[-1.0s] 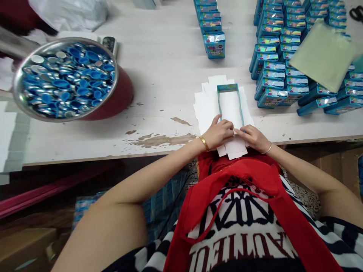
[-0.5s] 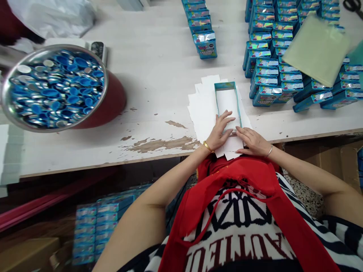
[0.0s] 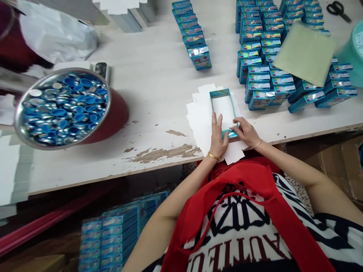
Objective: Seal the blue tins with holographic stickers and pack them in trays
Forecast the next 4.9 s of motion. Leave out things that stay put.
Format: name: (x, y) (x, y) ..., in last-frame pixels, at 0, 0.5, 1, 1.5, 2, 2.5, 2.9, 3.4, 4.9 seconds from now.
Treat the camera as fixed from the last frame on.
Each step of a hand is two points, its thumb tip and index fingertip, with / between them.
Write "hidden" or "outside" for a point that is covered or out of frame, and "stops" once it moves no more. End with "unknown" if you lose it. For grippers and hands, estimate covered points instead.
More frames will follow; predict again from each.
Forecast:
blue cardboard tray: (225, 115) (224, 113) (225, 114) (226, 113) (227, 114) (244, 124) (242, 126) (239, 127) (237, 120)
bunch of small blue boxes: (260, 90) (260, 90) (260, 90) (260, 90) (260, 90) (260, 90) (261, 90) (236, 113) (248, 93)
bunch of small blue boxes: (282, 86) (282, 86) (282, 86) (282, 86) (282, 86) (282, 86) (282, 86) (282, 86) (254, 119)
left hand: (228, 131)/(221, 114) (229, 138)/(230, 139) (230, 138)/(227, 142) (230, 137)/(230, 137) (233, 134)/(235, 128) (266, 111)/(266, 82) (263, 107)/(266, 71) (238, 125)/(239, 94) (249, 135)/(250, 86)
right hand: (232, 130)/(230, 124) (230, 137)/(232, 138) (229, 138)/(233, 139) (229, 138)/(231, 137) (233, 139)/(234, 140) (245, 138)/(251, 123) (248, 133)/(248, 120) (248, 133)/(250, 117) (246, 131)/(243, 128)

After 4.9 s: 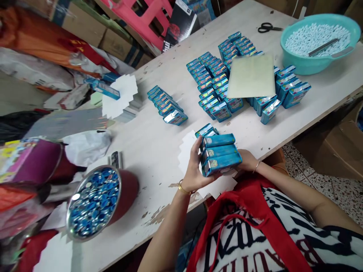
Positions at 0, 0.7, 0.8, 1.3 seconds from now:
bunch of small blue boxes: (220, 154) (215, 164) (210, 170) (212, 179)
left hand: (222, 169)/(200, 135) (214, 179)/(213, 148) (209, 184)/(208, 153) (213, 195)/(212, 164)
right hand: (230, 157)/(228, 154) (230, 156)/(225, 141) (223, 152)/(221, 129) (211, 149)/(198, 130)

